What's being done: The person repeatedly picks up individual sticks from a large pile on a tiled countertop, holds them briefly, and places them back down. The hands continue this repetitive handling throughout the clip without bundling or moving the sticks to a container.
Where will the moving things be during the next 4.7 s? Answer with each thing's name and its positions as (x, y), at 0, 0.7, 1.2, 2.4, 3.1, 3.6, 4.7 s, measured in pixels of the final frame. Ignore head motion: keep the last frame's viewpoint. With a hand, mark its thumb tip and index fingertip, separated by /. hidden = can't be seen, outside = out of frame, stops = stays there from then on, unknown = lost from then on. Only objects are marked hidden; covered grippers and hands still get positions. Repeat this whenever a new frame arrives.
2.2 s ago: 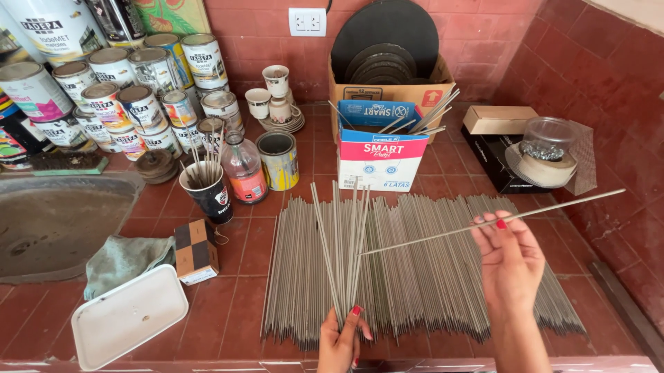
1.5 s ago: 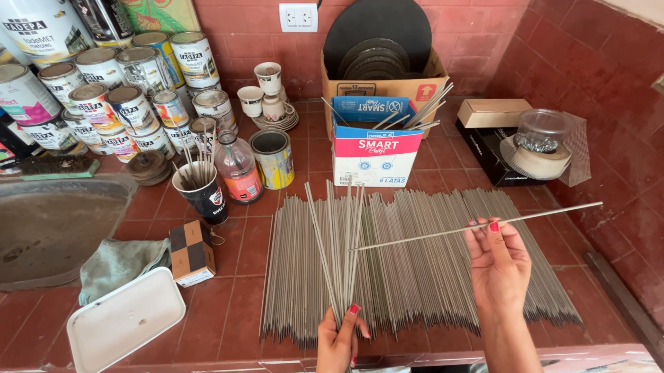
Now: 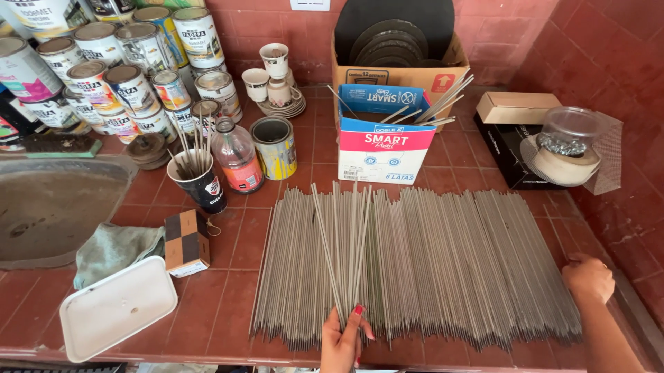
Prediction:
bunch of gray welding rods: (344, 269) (352, 278) (360, 282) (357, 284) (317, 278) (322, 279) (346, 271)
gray welding rod: (570, 267) (549, 254) hidden hidden hidden hidden hidden
gray welding rod: hidden hidden hidden (417, 273) (450, 272) (429, 280) (616, 258)
left hand: (357, 311)/(357, 321) (366, 319)/(370, 339) (373, 327)/(388, 357) (365, 328)/(371, 337) (330, 316)/(342, 316) (334, 314)/(347, 316) (355, 308)/(366, 311)
right hand: (576, 271)/(569, 256) (557, 262)/(552, 246) (530, 254)/(537, 242) (412, 292)/(408, 278) (458, 276)/(460, 266) (437, 286)/(443, 282) (613, 258)/(619, 255)

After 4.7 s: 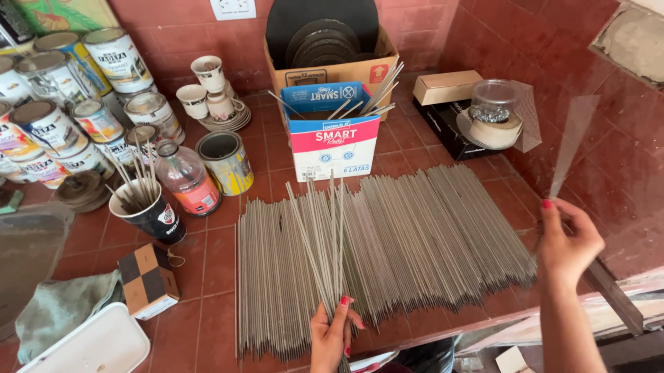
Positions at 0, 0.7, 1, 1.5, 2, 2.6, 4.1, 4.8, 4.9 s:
bunch of gray welding rods: (326, 267) (336, 256) (343, 253) (348, 257) (363, 261) (357, 270) (347, 278) (362, 261) (361, 258)
gray welding rod: (551, 202) (517, 214) (508, 217) hidden hidden hidden hidden hidden hidden
gray welding rod: hidden hidden hidden hidden (381, 249) (447, 229) (539, 212) (524, 216) (520, 215)
left hand: (342, 300)/(352, 301) (352, 288)/(363, 291) (361, 286)/(374, 293) (369, 292)/(381, 291) (383, 298)/(392, 291) (375, 306)/(388, 309) (367, 317)/(383, 316) (380, 299)/(396, 301) (379, 296)/(395, 298)
right hand: (548, 202)/(553, 199) (521, 217)/(515, 208) (511, 217)/(506, 208) (495, 206)/(494, 196) (387, 270)/(379, 258) (450, 237)/(440, 224) (536, 212)/(543, 204) (523, 212)/(518, 208) (521, 210)/(514, 209)

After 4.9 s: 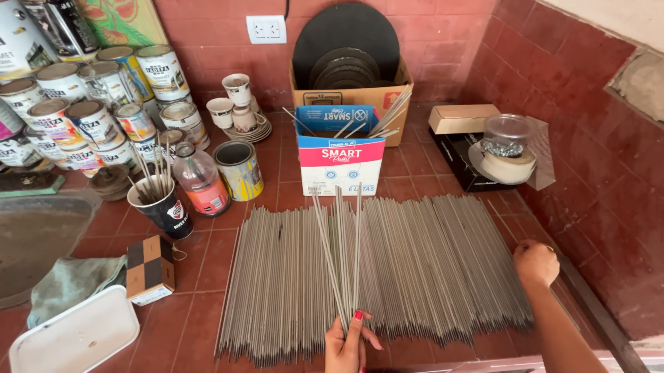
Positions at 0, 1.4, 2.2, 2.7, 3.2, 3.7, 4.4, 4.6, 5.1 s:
bunch of gray welding rods: (343, 274) (336, 271) (324, 270) (330, 290) (340, 284) (404, 280) (467, 274) (468, 271) (453, 271)
gray welding rod: hidden hidden (371, 257) (381, 281) (378, 278) (451, 275) (529, 261) (522, 260) (512, 259)
left hand: (356, 314)/(372, 319) (345, 311)/(364, 312) (327, 311)/(343, 308) (327, 332)/(344, 335) (339, 328)/(357, 330) (413, 328)/(429, 327) (487, 316)/(501, 314) (487, 312)/(502, 312) (470, 313)/(483, 313)
right hand: (525, 247)/(519, 246) (372, 295)/(362, 286) (359, 285)/(355, 276) (369, 314)/(366, 300) (370, 309)/(368, 296) (450, 309)/(441, 298) (532, 270)/(528, 260) (529, 266)/(524, 261) (514, 259)/(512, 253)

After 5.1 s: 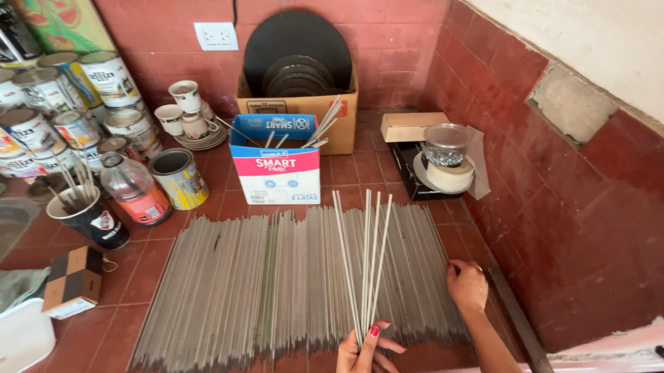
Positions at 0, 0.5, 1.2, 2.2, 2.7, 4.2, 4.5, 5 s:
bunch of gray welding rods: (365, 282) (348, 280) (344, 289) (315, 296) (317, 296) (345, 295) (333, 293) (330, 298)
gray welding rod: hidden hidden hidden hidden hidden hidden (397, 279) (421, 276)
left hand: (375, 325)/(391, 324) (353, 326)/(372, 322) (343, 334)/(363, 328) (319, 342)/(342, 341) (326, 346)/(344, 346) (346, 345)/(367, 332) (339, 338)/(354, 340) (336, 341)/(353, 343)
right hand: (451, 267)/(451, 261) (386, 312)/(377, 300) (351, 331)/(348, 329) (455, 295)/(454, 289) (467, 277)/(467, 274) (349, 335)/(346, 325) (386, 309)/(377, 297) (415, 297)/(411, 285)

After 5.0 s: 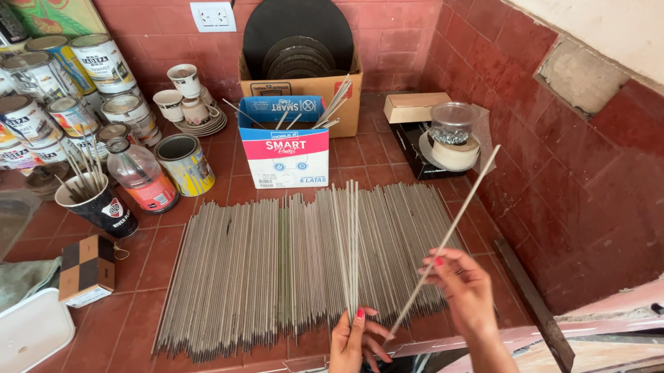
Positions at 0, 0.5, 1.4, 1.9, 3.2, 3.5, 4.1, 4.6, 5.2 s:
bunch of gray welding rods: (351, 271) (357, 274) (356, 274) (356, 272) (355, 273) (356, 274) (356, 275) (364, 275) (362, 273)
gray welding rod: (441, 245) (483, 246) (462, 243) hidden hidden hidden hidden hidden hidden
gray welding rod: hidden hidden hidden hidden (412, 266) (428, 257) (444, 246) (486, 249) (471, 250)
right hand: (436, 265)/(431, 254) (485, 249)/(484, 242) (466, 245)/(462, 241) (449, 243)/(457, 242) (410, 285)/(398, 272) (424, 276)/(411, 263) (443, 263)/(440, 251) (486, 253)/(486, 247) (478, 256)/(473, 248)

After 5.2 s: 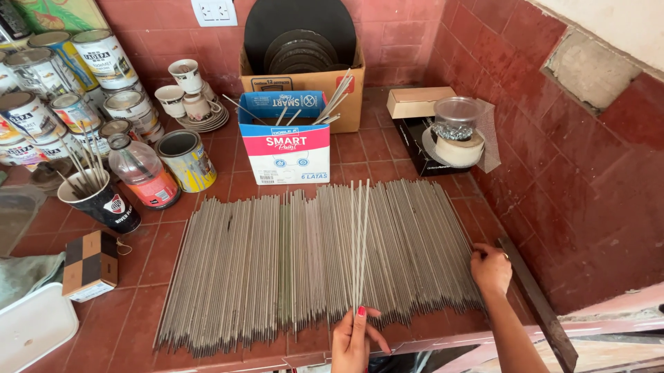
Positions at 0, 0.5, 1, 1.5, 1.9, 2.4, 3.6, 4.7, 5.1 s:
bunch of gray welding rods: (359, 269) (362, 269) (372, 272) (370, 273) (366, 270) (363, 272) (368, 270) (393, 259) (380, 255)
gray welding rod: hidden hidden hidden (409, 258) (423, 252) (462, 242) (474, 260) stops
left hand: (361, 309)/(382, 313) (361, 310)/(384, 314) (371, 319)/(389, 327) (372, 319)/(390, 328) (369, 316)/(389, 323) (364, 316)/(386, 323) (368, 316)/(390, 325) (375, 326)/(388, 322) (369, 328)/(381, 319)
right hand: (478, 253)/(474, 245) (447, 260)/(441, 250) (372, 310)/(369, 307) (405, 285)/(395, 274) (419, 275)/(415, 268) (467, 252)/(465, 246) (465, 259)/(463, 255) (384, 291)/(374, 276) (378, 300)/(374, 284)

